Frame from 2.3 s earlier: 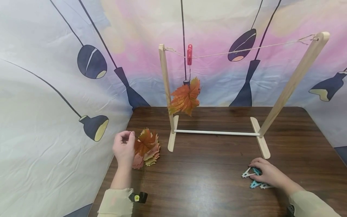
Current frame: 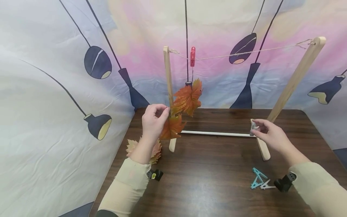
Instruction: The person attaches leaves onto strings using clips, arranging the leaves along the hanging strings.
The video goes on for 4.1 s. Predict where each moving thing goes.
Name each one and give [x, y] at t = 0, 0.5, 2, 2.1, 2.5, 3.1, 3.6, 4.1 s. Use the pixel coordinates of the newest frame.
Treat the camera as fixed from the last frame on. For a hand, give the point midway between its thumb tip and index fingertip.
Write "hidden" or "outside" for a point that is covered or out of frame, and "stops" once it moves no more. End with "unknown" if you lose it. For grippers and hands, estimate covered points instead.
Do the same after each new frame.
orange maple leaf: [172, 127] [181, 126] [197, 114] [198, 114] [201, 110] [210, 104] [213, 102] [213, 99]
gray clothespin: [253, 128] [257, 118] [251, 81] [251, 80] [249, 73] [241, 62] [237, 54] [231, 47]
left hand: [163, 108] [171, 102] [193, 88] [194, 88] [197, 85] [207, 77] [210, 73] [213, 70]
right hand: [249, 126] [252, 113] [247, 75] [246, 74] [244, 67] [236, 55] [233, 46] [228, 37]

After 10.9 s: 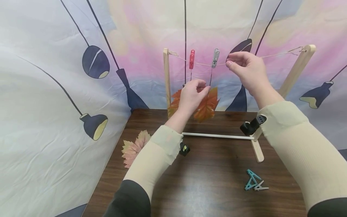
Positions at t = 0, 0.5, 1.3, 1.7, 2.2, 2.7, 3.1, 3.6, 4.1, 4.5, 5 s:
orange maple leaf: [207, 105] [205, 98] stops
left hand: [204, 86] [205, 98] [201, 109] [199, 115] [196, 122] [193, 126] [189, 130] [182, 135] [171, 137] [164, 139] [155, 141]
right hand: [224, 59] [224, 69] [225, 90] [225, 102] [225, 113] [228, 119] [230, 126] [229, 131] [233, 138] [236, 143] [242, 148]

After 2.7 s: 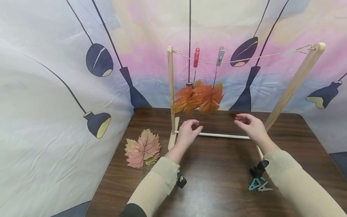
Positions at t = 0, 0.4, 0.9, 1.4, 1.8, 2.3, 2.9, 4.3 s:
left hand: [197, 126] [192, 129] [185, 134] [174, 136] [167, 138] [157, 140] [144, 148] [139, 169]
right hand: [232, 119] [234, 125] [233, 131] [237, 138] [240, 143] [246, 148] [248, 155] [249, 165]

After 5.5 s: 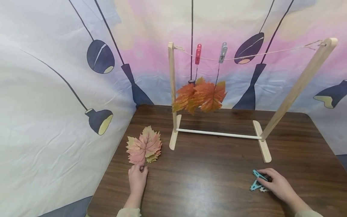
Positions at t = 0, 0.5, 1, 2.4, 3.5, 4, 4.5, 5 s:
orange maple leaf with pale pink underside: [144, 145] [144, 144] [143, 140] [145, 135] [149, 138] [153, 136] [158, 134] [165, 134]
left hand: [140, 168] [135, 164] [128, 157] [127, 137] [130, 134] [133, 132] [138, 130] [146, 129]
right hand: [253, 176] [253, 176] [252, 175] [249, 175] [252, 171] [259, 178] [264, 181] [266, 181]

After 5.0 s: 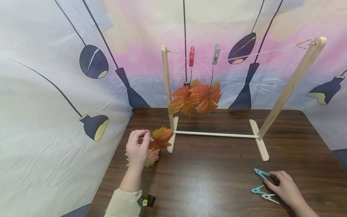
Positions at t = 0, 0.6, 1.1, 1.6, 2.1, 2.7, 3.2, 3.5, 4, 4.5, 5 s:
orange maple leaf with pale pink underside: [161, 138] [173, 139] [185, 136] [193, 129] [203, 124] [212, 120] [219, 117] [222, 114] [226, 109] [230, 104] [232, 100]
teal clothespin: [261, 174] [263, 168] [264, 157] [262, 146] [259, 133] [261, 112] [265, 100] [267, 91] [266, 80] [266, 61] [259, 49]
left hand: [142, 133] [158, 130] [172, 124] [183, 117] [195, 107] [207, 102] [216, 94] [220, 91] [225, 85] [230, 77] [235, 75]
right hand: [264, 179] [263, 167] [262, 154] [259, 143] [257, 130] [259, 106] [262, 90] [267, 79] [266, 65] [266, 44] [259, 30]

